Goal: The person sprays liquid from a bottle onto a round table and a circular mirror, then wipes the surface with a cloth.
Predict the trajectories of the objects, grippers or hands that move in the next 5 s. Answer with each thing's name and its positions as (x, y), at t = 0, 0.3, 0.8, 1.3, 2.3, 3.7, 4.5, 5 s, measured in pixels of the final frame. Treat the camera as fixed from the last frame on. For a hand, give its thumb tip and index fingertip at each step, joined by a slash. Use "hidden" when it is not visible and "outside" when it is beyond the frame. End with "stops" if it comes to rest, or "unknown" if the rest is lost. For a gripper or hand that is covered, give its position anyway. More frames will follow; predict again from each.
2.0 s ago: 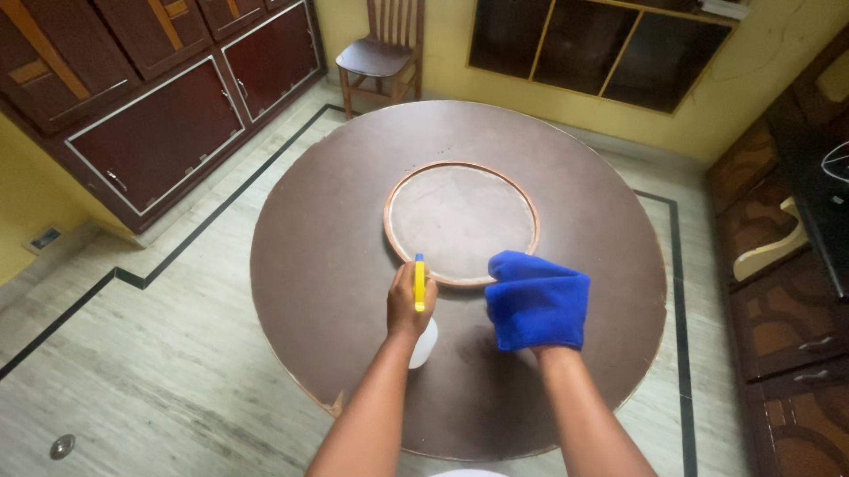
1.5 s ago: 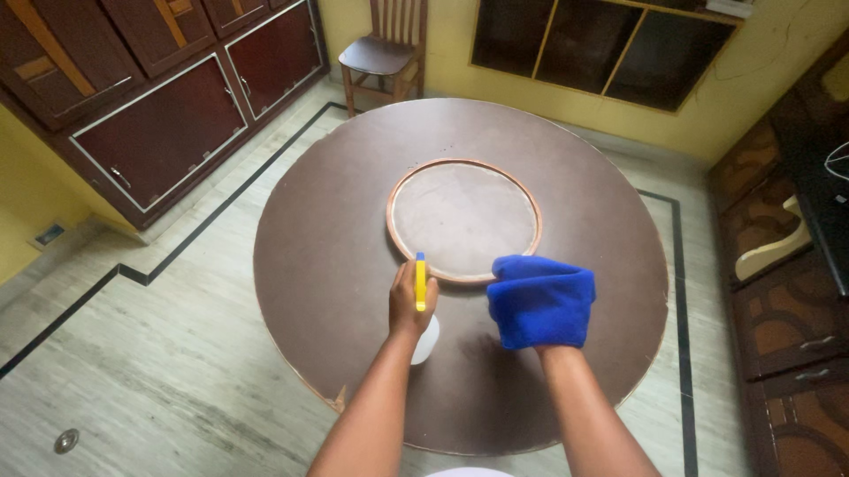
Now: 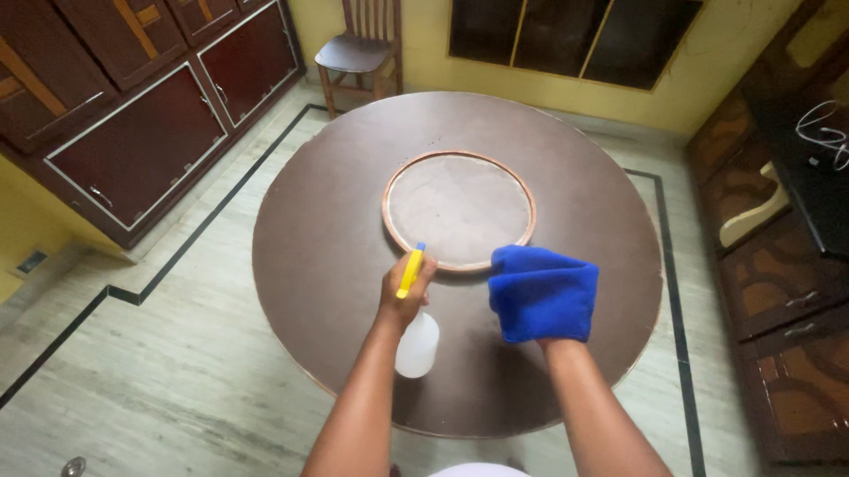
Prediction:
white spray bottle with yellow trigger head: (418, 331) (417, 350) (379, 378) (362, 391) (384, 389) (380, 421) (473, 445) (506, 435)
blue cloth: (544, 295) (548, 300) (575, 317) (548, 311) (545, 316) (587, 340) (737, 466) outside
left hand: (434, 262)/(432, 269) (444, 275)/(439, 280) (420, 317)/(413, 320) (392, 319)/(384, 324) (408, 312)/(403, 317) (421, 361)/(416, 369) (539, 396)/(529, 399) (576, 382)/(564, 390)
right hand: (502, 282)/(502, 259) (510, 283)/(507, 267) (593, 281)/(555, 272) (565, 279)/(532, 275) (556, 280)/(518, 276) (608, 302)/(565, 288) (711, 423)/(698, 401) (739, 448)/(740, 428)

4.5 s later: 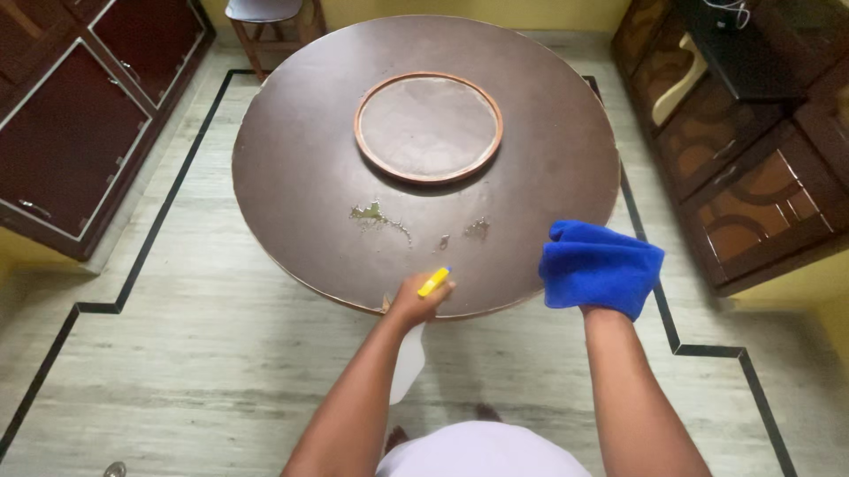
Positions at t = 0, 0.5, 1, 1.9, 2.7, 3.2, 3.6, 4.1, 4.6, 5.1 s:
white spray bottle with yellow trigger head: (411, 350) (436, 329) (421, 363) (353, 390) (336, 320) (322, 311) (311, 317) (276, 326) (247, 355) (241, 354)
blue cloth: (600, 269) (627, 280) (609, 306) (543, 267) (503, 214) (493, 203) (463, 203) (405, 219) (360, 242) (336, 250)
left hand: (451, 285)/(445, 292) (477, 261)/(470, 272) (446, 284)/(443, 290) (341, 315)/(338, 322) (318, 261)/(318, 266) (299, 260)/(299, 262) (291, 264)/(290, 266) (257, 275)/(257, 275) (230, 302)/(232, 303) (221, 297)/(223, 298)
right hand: (575, 245)/(566, 235) (595, 255)/(595, 241) (583, 276)/(563, 266) (535, 239)/(521, 245) (471, 211)/(479, 214) (454, 205)/(461, 197) (427, 210)/(432, 200) (364, 230)/(368, 219) (322, 258)/(325, 247) (309, 262)/(308, 251)

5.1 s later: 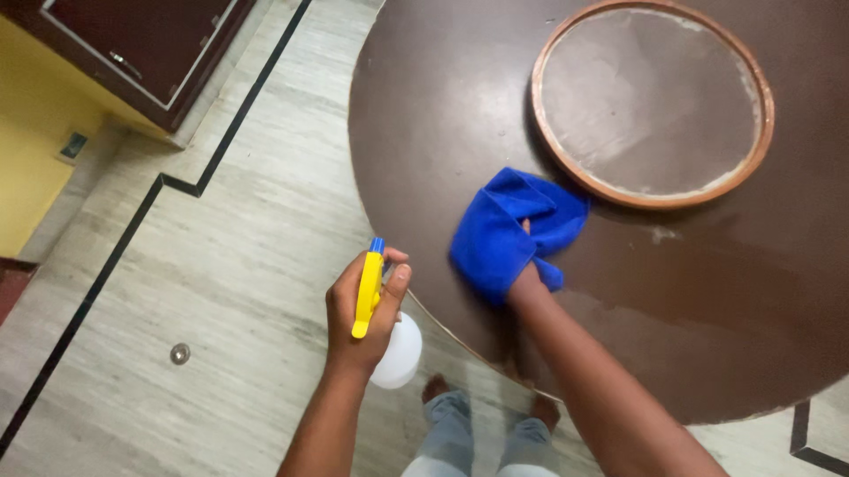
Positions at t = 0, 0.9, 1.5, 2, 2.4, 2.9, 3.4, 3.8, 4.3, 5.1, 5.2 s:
white spray bottle with yellow trigger head: (398, 342) (485, 343) (530, 358) (520, 363) (502, 365) (486, 367) (460, 368) (439, 365) (423, 349) (435, 343) (442, 342)
blue cloth: (511, 232) (606, 281) (685, 304) (739, 317) (738, 323) (664, 295) (628, 284) (582, 272) (551, 272) (573, 290) (590, 295)
left hand: (406, 267)/(404, 262) (500, 266)/(492, 262) (546, 281)/(533, 276) (533, 284)/(522, 279) (509, 286)/(498, 280) (493, 291)/(483, 281) (467, 291)/(459, 282) (443, 287)/(437, 281) (426, 268)/(422, 266) (436, 261)/(432, 258) (444, 259)/(439, 258)
right hand: (476, 230)/(479, 214) (583, 264)/(581, 249) (667, 286)/(668, 276) (718, 308)/(720, 302) (705, 312)/(709, 306) (621, 289)/(625, 282) (581, 284)/(586, 275) (539, 279)/(544, 270) (506, 284)/(511, 271) (544, 320)/(547, 282) (558, 320)/(565, 281)

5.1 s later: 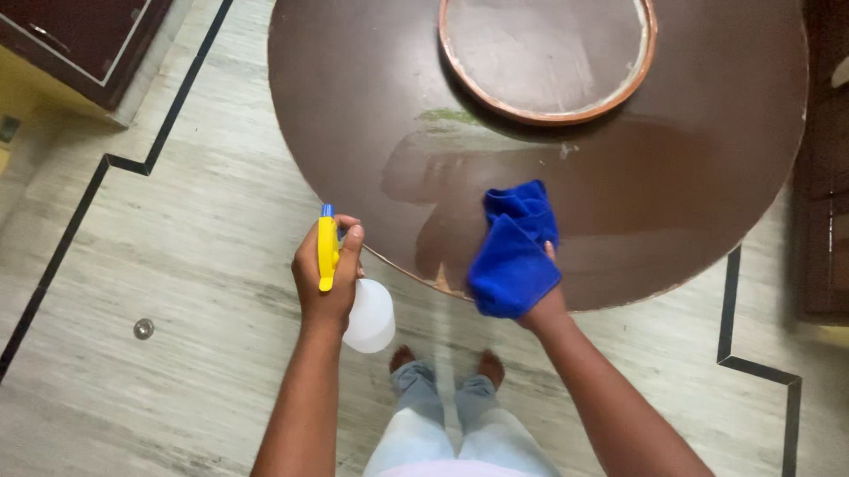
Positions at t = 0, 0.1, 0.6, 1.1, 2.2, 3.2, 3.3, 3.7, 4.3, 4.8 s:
white spray bottle with yellow trigger head: (367, 306) (374, 305) (408, 295) (429, 299) (363, 307) (224, 316) (226, 315) (239, 307) (292, 283) (318, 252)
blue cloth: (515, 252) (531, 254) (627, 268) (697, 264) (589, 231) (412, 203) (404, 212) (403, 221) (519, 215) (607, 220)
left hand: (358, 228)/(357, 227) (366, 226)/(365, 227) (404, 214)/(400, 216) (418, 218)/(412, 218) (339, 232)/(339, 231) (197, 244)/(201, 245) (197, 244)/(201, 244) (212, 236)/(215, 236) (267, 211)/(268, 211) (295, 181)/(294, 182)
right hand: (491, 284)/(490, 247) (504, 282)/(507, 245) (592, 283)/(607, 247) (650, 280)/(675, 247) (540, 238)/(547, 223) (366, 241)/(364, 213) (360, 249)/(358, 225) (372, 254)/(369, 220) (492, 221)/(499, 193) (587, 216)/(608, 196)

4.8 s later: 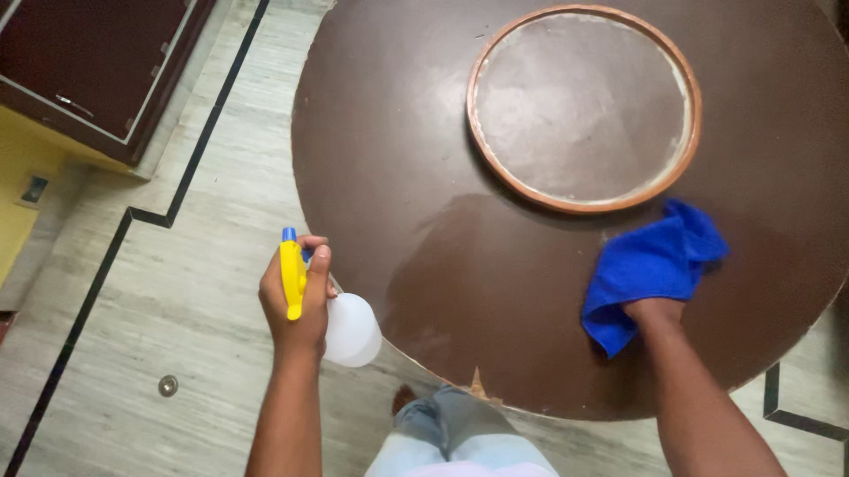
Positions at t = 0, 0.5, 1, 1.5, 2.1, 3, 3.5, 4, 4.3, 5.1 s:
white spray bottle with yellow trigger head: (346, 321) (345, 325) (338, 306) (302, 321) (293, 303) (332, 300) (293, 325) (290, 332) (292, 331) (302, 291)
blue cloth: (649, 268) (645, 271) (562, 247) (502, 242) (468, 284) (578, 388) (589, 390) (569, 345) (537, 321) (461, 269)
left hand: (326, 249)/(325, 246) (320, 253)/(318, 250) (316, 233)/(315, 232) (284, 248)/(285, 246) (286, 231)/(289, 230) (344, 223)/(346, 227) (308, 250)/(310, 250) (303, 254)/(304, 257) (305, 256)/(306, 257) (311, 217)/(313, 217)
right hand: (627, 262)/(651, 241) (600, 253)/(628, 242) (507, 242)/(521, 221) (448, 263)/(454, 242) (424, 323)/(431, 285) (536, 404)/(574, 369) (540, 383)/(586, 365) (517, 327)/(554, 310) (489, 306)/(517, 291) (417, 300)/(424, 263)

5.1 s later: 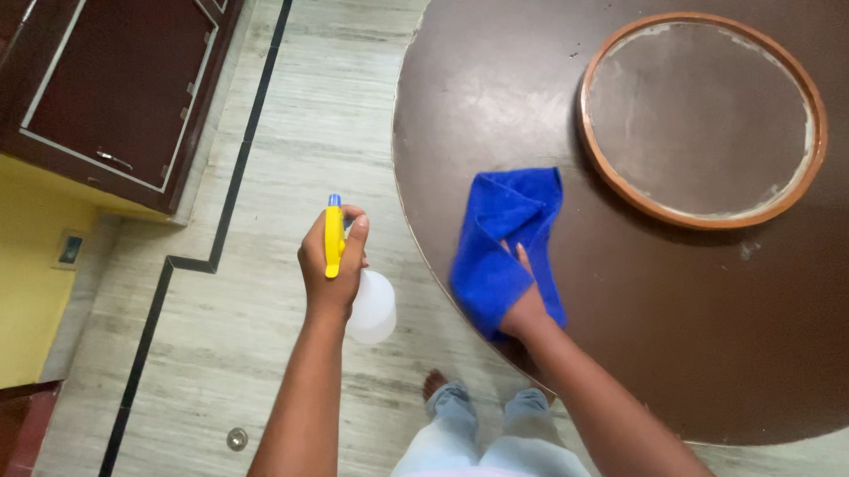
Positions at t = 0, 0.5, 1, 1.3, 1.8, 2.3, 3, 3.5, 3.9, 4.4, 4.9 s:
white spray bottle with yellow trigger head: (370, 297) (407, 301) (421, 301) (429, 308) (478, 322) (572, 306) (584, 365) (630, 435) outside outside outside
blue cloth: (504, 246) (572, 290) (594, 302) (604, 297) (654, 269) (726, 203) (648, 224) (665, 254) (692, 286) (707, 265) (773, 180)
left hand: (364, 219)/(363, 220) (408, 216)/(406, 214) (426, 212)/(423, 211) (422, 218)/(417, 218) (457, 234)/(452, 235) (550, 214)/(537, 217) (552, 275)/(537, 275) (594, 342)/(577, 340) (647, 388)/(629, 386) (684, 450)/(662, 446) outside
right hand: (468, 287)/(465, 248) (545, 352)/(538, 309) (571, 355)/(570, 306) (594, 334)/(591, 292) (642, 299)/(640, 263) (690, 219)/(710, 189) (627, 280)/(615, 243) (665, 319)/(642, 282) (703, 348)/(675, 301) (724, 303)/(698, 265) (752, 223)/(755, 182)

